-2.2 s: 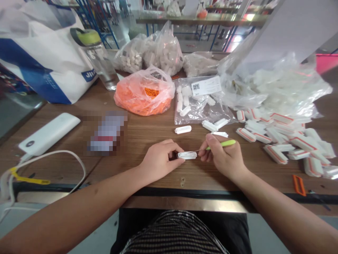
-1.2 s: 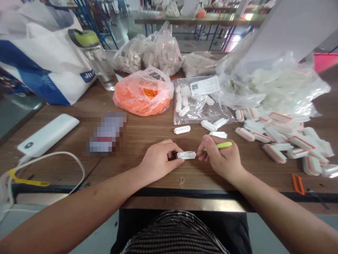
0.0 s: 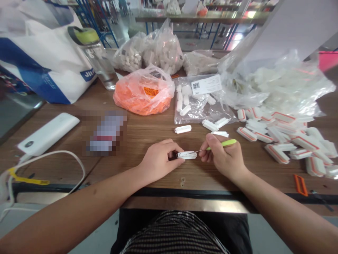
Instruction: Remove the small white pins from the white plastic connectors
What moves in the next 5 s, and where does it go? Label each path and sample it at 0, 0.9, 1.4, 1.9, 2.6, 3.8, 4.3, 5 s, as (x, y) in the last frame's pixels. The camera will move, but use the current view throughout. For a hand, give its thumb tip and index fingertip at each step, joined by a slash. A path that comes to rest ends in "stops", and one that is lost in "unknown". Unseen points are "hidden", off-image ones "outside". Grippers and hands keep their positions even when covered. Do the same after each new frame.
green-handled pick tool: (222, 145) (221, 147) (227, 144) (224, 144) (221, 150) (222, 148) (229, 144) (224, 143)
right hand: (206, 133)/(202, 152) (205, 136)/(202, 154) (211, 133)/(205, 151) (208, 133)/(203, 151) (205, 140)/(203, 158) (205, 137)/(203, 155) (212, 132)/(206, 150) (208, 132)/(204, 150)

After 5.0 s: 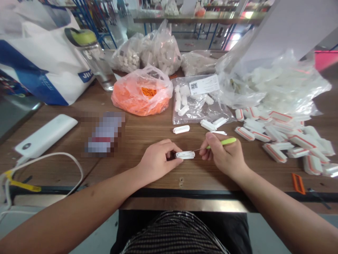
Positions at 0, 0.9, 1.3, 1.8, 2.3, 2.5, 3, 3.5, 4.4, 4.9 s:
green-handled pick tool: (222, 143) (225, 145) (222, 144) (215, 154) (223, 143) (221, 144) (226, 144) stops
right hand: (206, 132)/(202, 150) (209, 134)/(204, 152) (205, 134)/(203, 152) (199, 144)/(201, 161) (207, 131)/(204, 150) (205, 133)/(203, 151) (209, 133)/(206, 153) stops

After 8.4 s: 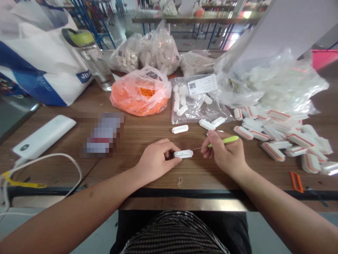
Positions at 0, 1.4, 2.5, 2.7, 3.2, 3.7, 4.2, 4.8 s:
green-handled pick tool: (223, 141) (219, 145) (221, 144) (218, 146) (225, 145) (224, 140) (223, 140) (220, 141)
right hand: (208, 130)/(204, 148) (203, 135)/(203, 154) (205, 134)/(204, 153) (202, 138)/(203, 156) (208, 133)/(205, 151) (206, 129)/(205, 147) (207, 129)/(205, 147) (205, 131)/(203, 149)

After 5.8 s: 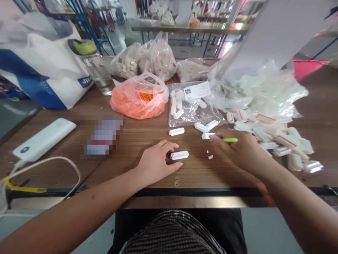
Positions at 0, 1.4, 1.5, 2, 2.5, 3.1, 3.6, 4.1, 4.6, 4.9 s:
white plastic connector: (180, 155) (193, 147) (192, 146) (193, 147) (192, 146) (191, 147) (192, 149) (192, 146) stops
green-handled pick tool: (224, 140) (220, 151) stops
orange plastic frame clip: (282, 179) (282, 179) (285, 179) (258, 160) (199, 137) (198, 143) (197, 143) (198, 144) (199, 145) (202, 148)
left hand: (178, 163)/(178, 149) (196, 147)/(195, 148) (196, 148)/(195, 148) (198, 149)/(198, 147) (196, 144)/(197, 142) (195, 143)/(197, 142) (196, 143)/(197, 143) (197, 146)/(195, 140) (198, 148)/(193, 141) (199, 151)/(195, 143)
right hand: (211, 137)/(216, 148) (288, 170)/(283, 171) (283, 171)/(282, 175) (257, 152)/(262, 155) (203, 148)/(198, 148) (201, 155)/(196, 155) (204, 158)/(196, 159) (196, 151)/(199, 152) (199, 149)/(201, 141) (201, 145)/(203, 137)

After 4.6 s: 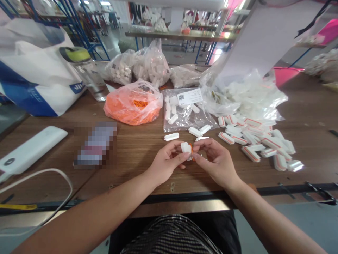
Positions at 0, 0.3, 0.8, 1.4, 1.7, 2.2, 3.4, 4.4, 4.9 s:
orange plastic frame clip: (192, 152) (195, 155) (194, 151) (192, 151) (193, 155) (192, 152) (188, 150) (185, 148) (185, 148)
left hand: (192, 154)/(187, 147) (193, 156)/(190, 148) (192, 155)/(188, 149) (192, 159)/(190, 150) (192, 160)/(189, 150) (193, 161)/(191, 152) (188, 149)/(190, 147) (184, 144)/(187, 146) (183, 144)/(186, 146)
right hand: (193, 155)/(195, 147) (195, 151)/(197, 143) (196, 150)/(199, 142) (193, 155)/(194, 146) (196, 153)/(193, 152) (193, 155)/(192, 151) (191, 155)/(190, 145) (194, 155)/(192, 158) (195, 156)/(192, 157)

